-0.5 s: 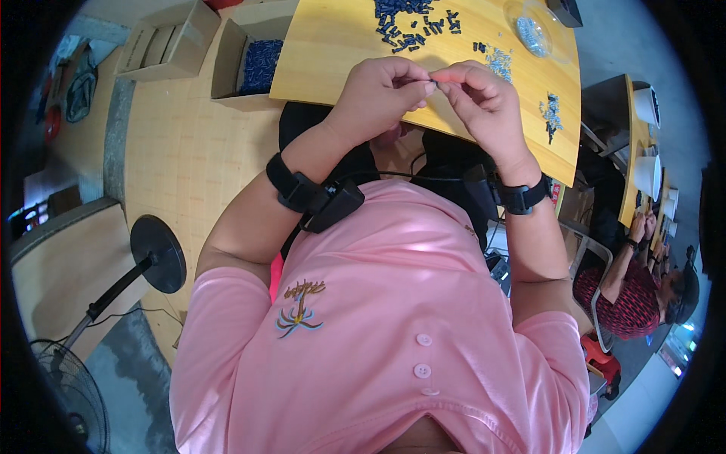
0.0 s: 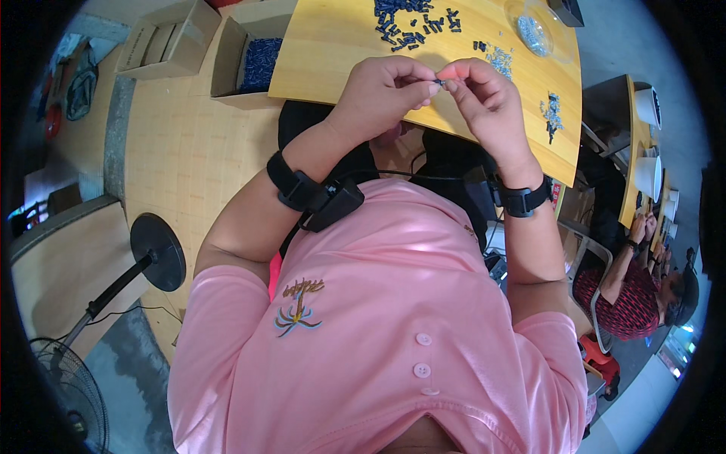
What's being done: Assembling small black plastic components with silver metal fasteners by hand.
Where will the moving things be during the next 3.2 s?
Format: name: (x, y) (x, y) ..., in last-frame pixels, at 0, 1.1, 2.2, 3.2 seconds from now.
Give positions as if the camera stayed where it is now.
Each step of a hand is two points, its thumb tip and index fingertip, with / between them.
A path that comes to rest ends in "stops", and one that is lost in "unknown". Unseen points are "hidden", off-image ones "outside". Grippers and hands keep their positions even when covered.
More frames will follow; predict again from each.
small black plastic component with silver fastener: (439, 83) (421, 64) (407, 67) (425, 66)
small black plastic component: hidden hidden (427, 28) (458, 52)
left hand: (433, 90)/(432, 82) (415, 69)/(417, 71) (402, 67)/(405, 72) (419, 70)/(422, 68)
right hand: (448, 82)/(443, 73) (427, 88)/(431, 62) (431, 37)/(435, 31) (463, 63)/(459, 54)

